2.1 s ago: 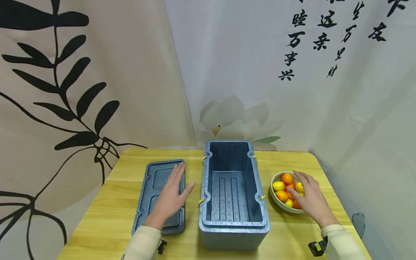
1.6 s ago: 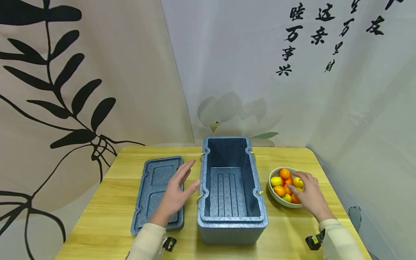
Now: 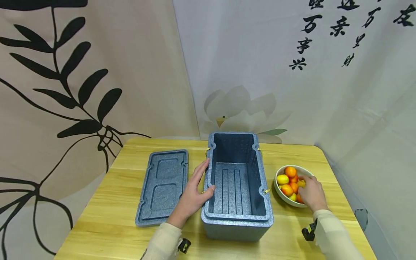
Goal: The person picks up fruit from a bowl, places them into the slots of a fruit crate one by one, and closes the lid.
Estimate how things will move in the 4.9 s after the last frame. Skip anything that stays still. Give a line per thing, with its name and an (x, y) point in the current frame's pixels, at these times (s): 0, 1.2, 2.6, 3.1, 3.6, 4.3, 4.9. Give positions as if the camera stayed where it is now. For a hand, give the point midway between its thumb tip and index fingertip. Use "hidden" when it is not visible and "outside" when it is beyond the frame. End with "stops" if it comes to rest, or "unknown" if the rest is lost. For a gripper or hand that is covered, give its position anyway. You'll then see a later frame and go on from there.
small yellow lemon: (302, 183) (305, 177) (255, 135) (246, 137) (243, 142) (241, 176) (241, 176)
right hand: (296, 183) (301, 175) (252, 133) (242, 137) (240, 142) (239, 144) (250, 143)

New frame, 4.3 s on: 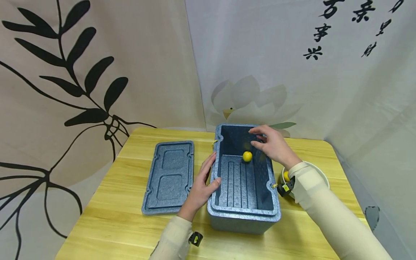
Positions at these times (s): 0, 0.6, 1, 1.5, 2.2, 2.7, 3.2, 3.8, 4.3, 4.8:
small orange-red mango: (295, 187) (295, 187) (295, 187) (295, 187) (295, 187) (295, 187) (294, 186) (294, 185) (295, 183) (293, 174)
right hand: (247, 138) (259, 137) (274, 143) (286, 160) (291, 177) (290, 183) (288, 184) (289, 183) (291, 180) (289, 172)

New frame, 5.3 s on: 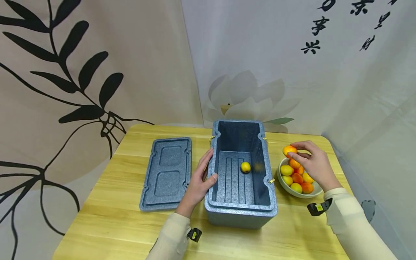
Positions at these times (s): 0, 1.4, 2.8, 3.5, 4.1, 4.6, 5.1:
small orange-red mango: (290, 151) (259, 122) (225, 156) stops
right hand: (285, 150) (255, 122) (245, 126) (251, 129) (266, 133) (280, 147) (281, 161)

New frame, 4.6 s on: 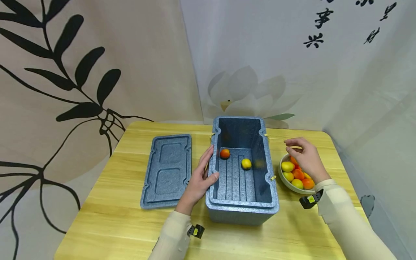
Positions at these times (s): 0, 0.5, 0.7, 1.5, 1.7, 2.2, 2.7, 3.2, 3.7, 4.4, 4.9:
small yellow lemon: (287, 166) (287, 166) (287, 166) (286, 167) (287, 168) (287, 168) (287, 167) (287, 162) (285, 149) (281, 131) (272, 123)
right hand: (281, 144) (282, 158) (283, 161) (280, 167) (280, 167) (280, 167) (281, 166) (281, 161) (280, 148) (277, 129) (270, 123)

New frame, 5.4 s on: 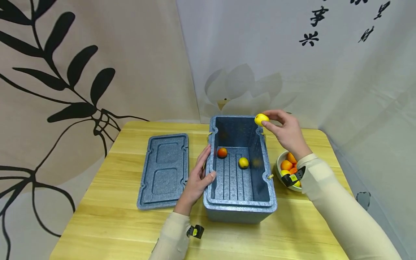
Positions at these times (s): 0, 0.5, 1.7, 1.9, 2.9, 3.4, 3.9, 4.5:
small yellow lemon: (262, 120) (251, 123) (246, 126) (228, 157) stops
right hand: (258, 118) (247, 121) (243, 125) (243, 125) (262, 122) (273, 129) (284, 139) (290, 150)

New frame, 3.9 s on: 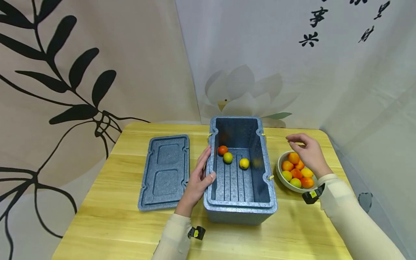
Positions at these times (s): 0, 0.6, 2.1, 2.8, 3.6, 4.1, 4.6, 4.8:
small orange tangerine: (294, 157) (294, 157) (291, 159) (291, 160) (296, 160) (299, 155) (289, 135) (281, 126)
right hand: (284, 139) (290, 151) (286, 160) (287, 158) (292, 157) (296, 152) (288, 133) (280, 124)

